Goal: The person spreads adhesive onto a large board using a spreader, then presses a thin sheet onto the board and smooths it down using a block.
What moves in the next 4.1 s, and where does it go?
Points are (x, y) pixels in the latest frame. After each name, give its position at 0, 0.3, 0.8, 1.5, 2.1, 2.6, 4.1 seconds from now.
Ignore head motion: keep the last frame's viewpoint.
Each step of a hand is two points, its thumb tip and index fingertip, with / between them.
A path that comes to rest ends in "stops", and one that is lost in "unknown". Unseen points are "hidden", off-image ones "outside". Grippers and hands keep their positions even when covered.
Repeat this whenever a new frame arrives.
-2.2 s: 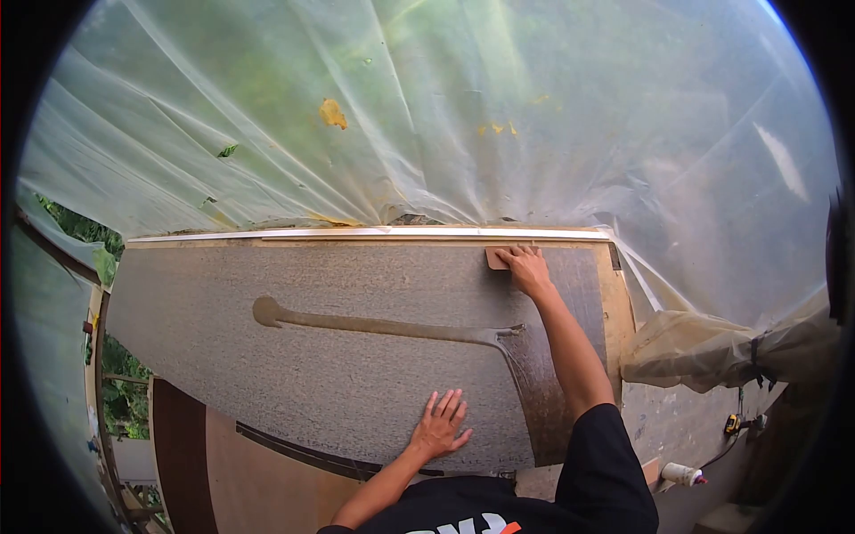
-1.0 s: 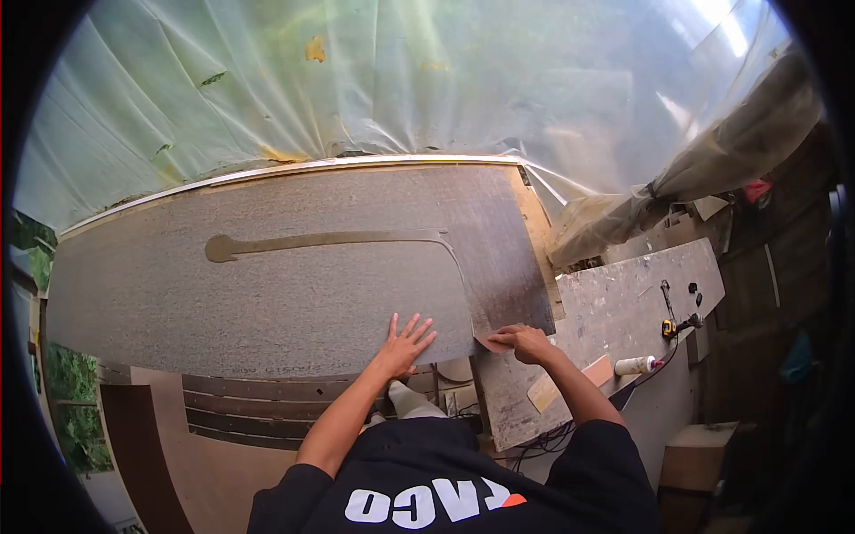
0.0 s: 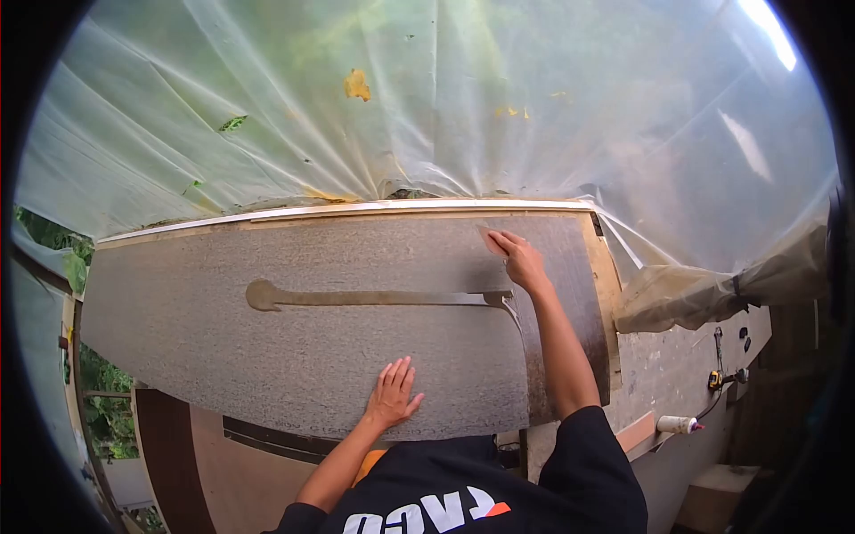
brown rectangular glue spreader: (494, 242) (472, 234) (474, 227) (505, 363) (515, 430) (434, 367) (547, 400)
left hand: (420, 396)/(412, 369) (420, 395)/(413, 369) (420, 395)/(413, 368) (443, 427)/(457, 406) (436, 436)/(433, 401) (388, 435)/(387, 404) (419, 437)/(425, 404)
right hand: (513, 253)/(493, 234) (483, 239)/(470, 224) (491, 234)/(474, 222) (525, 367)/(502, 359) (527, 437)/(507, 420) (443, 376)/(426, 356) (544, 417)/(542, 396)

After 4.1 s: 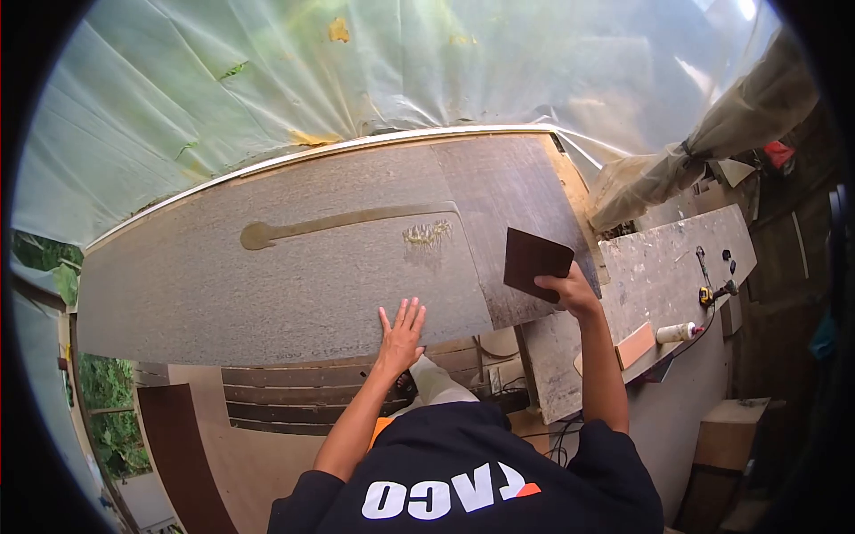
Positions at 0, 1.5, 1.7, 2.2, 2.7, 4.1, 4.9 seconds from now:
brown rectangular glue spreader: (536, 264) (474, 309) (482, 337) (520, 326) (441, 159) (412, 158) (466, 333)
left hand: (421, 349)/(422, 307) (412, 334)/(421, 307) (416, 337)/(423, 308) (414, 337)/(421, 307) (401, 358)/(403, 307) (401, 359)/(405, 308) (403, 350)/(404, 305)
right hand: (537, 282)/(530, 262) (492, 310)/(473, 305) (497, 339)/(480, 330) (528, 342)/(520, 329) (460, 173)/(439, 150) (427, 159)/(409, 155) (486, 333)/(460, 327)

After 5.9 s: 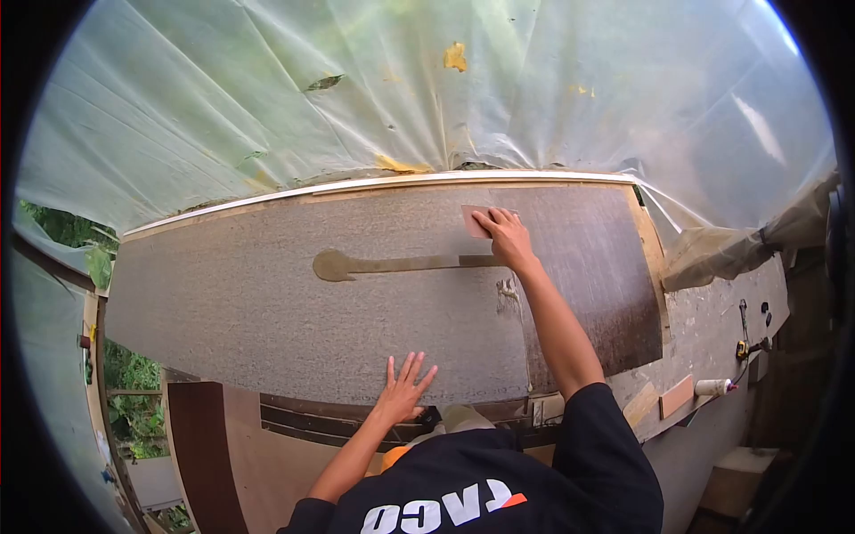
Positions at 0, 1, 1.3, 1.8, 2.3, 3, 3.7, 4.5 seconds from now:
brown rectangular glue spreader: (478, 222) (467, 200) (482, 233) (514, 385) (531, 410) (431, 214) (426, 210) (465, 275)
left hand: (421, 410)/(436, 367) (420, 412)/(436, 371) (423, 411)/(438, 370) (424, 404)/(436, 366) (424, 403)/(435, 367) (378, 409)/(387, 365) stops
right hand: (494, 229)/(475, 212) (482, 204)/(465, 192) (500, 237)/(479, 231) (531, 389)/(510, 379) (535, 427)/(530, 417) (443, 221)/(427, 203) (438, 215)/(422, 202) (486, 279)/(462, 274)

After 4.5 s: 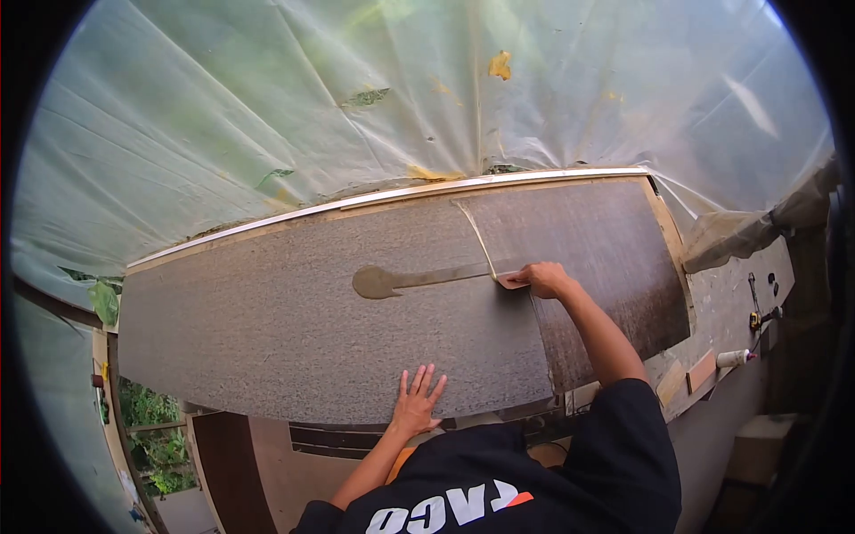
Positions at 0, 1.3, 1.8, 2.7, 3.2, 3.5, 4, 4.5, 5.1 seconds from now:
brown rectangular glue spreader: (512, 279) (473, 246) (436, 220) (443, 212) (489, 333) (505, 405) (528, 398) (419, 241) (400, 224)
left hand: (439, 421)/(446, 378) (409, 423)/(405, 378) unknown
right hand: (533, 281)/(509, 279) (494, 260)/(471, 238) (447, 225)/(431, 213) (460, 212)/(439, 205) (509, 334)/(486, 330) (526, 409)/(501, 400) (533, 413)/(528, 401) (439, 250)/(416, 230) (408, 227)/(396, 216)

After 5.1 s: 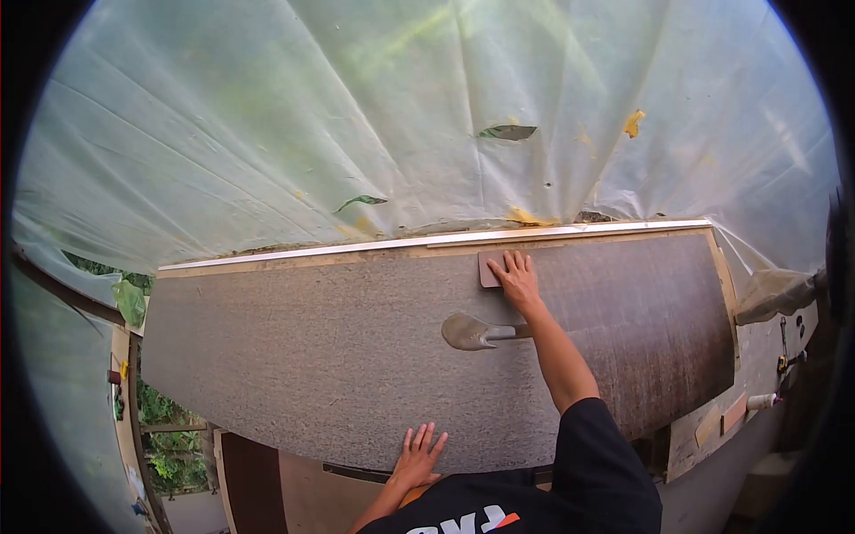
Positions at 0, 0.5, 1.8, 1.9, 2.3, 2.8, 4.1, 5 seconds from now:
brown rectangular glue spreader: (493, 270) (494, 265) (505, 266) (511, 274) (543, 378) (549, 478) (335, 401) (513, 444)
left hand: (439, 476)/(445, 435) (439, 476)/(445, 435) (439, 475)/(445, 435) (438, 476)/(444, 435) (445, 471)/(461, 441) (445, 467)/(459, 438) (420, 476)/(417, 449) (427, 470)/(438, 437)
right hand: (501, 274)/(488, 260) (510, 271)/(493, 256) (520, 267)/(502, 258) (527, 277)/(506, 270) (560, 383)/(538, 376) (569, 478)/(544, 473) (352, 406)/(337, 394) (531, 451)/(512, 440)

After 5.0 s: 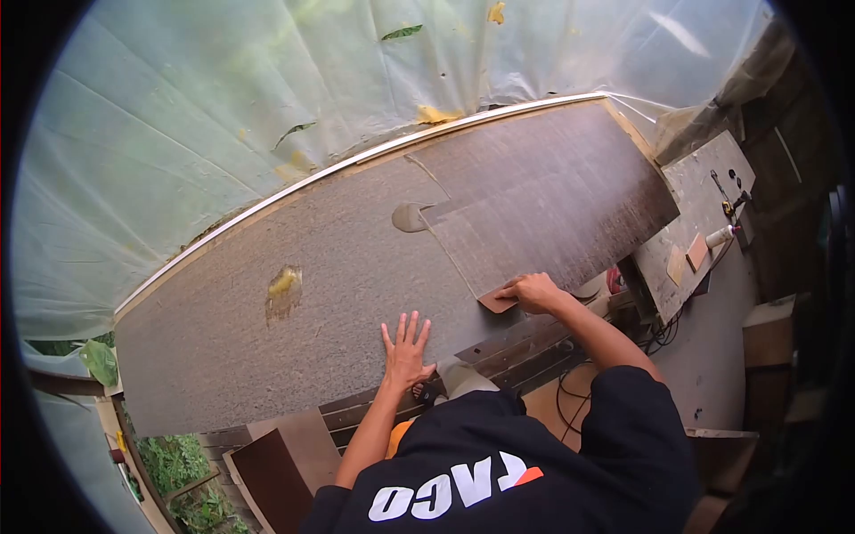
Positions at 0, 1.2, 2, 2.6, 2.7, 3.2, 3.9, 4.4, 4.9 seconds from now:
brown rectangular glue spreader: (500, 299) (401, 177) (384, 174) (429, 206) (447, 225) (508, 334) (402, 196) (358, 188) (356, 184)
right hand: (520, 298)/(497, 297) (419, 177)/(399, 167) (400, 175)/(382, 168) (449, 200)/(427, 203) (469, 221)/(445, 224) (529, 333)/(503, 332) (431, 206)/(412, 196) (368, 188)/(355, 181) (368, 182)/(353, 179)

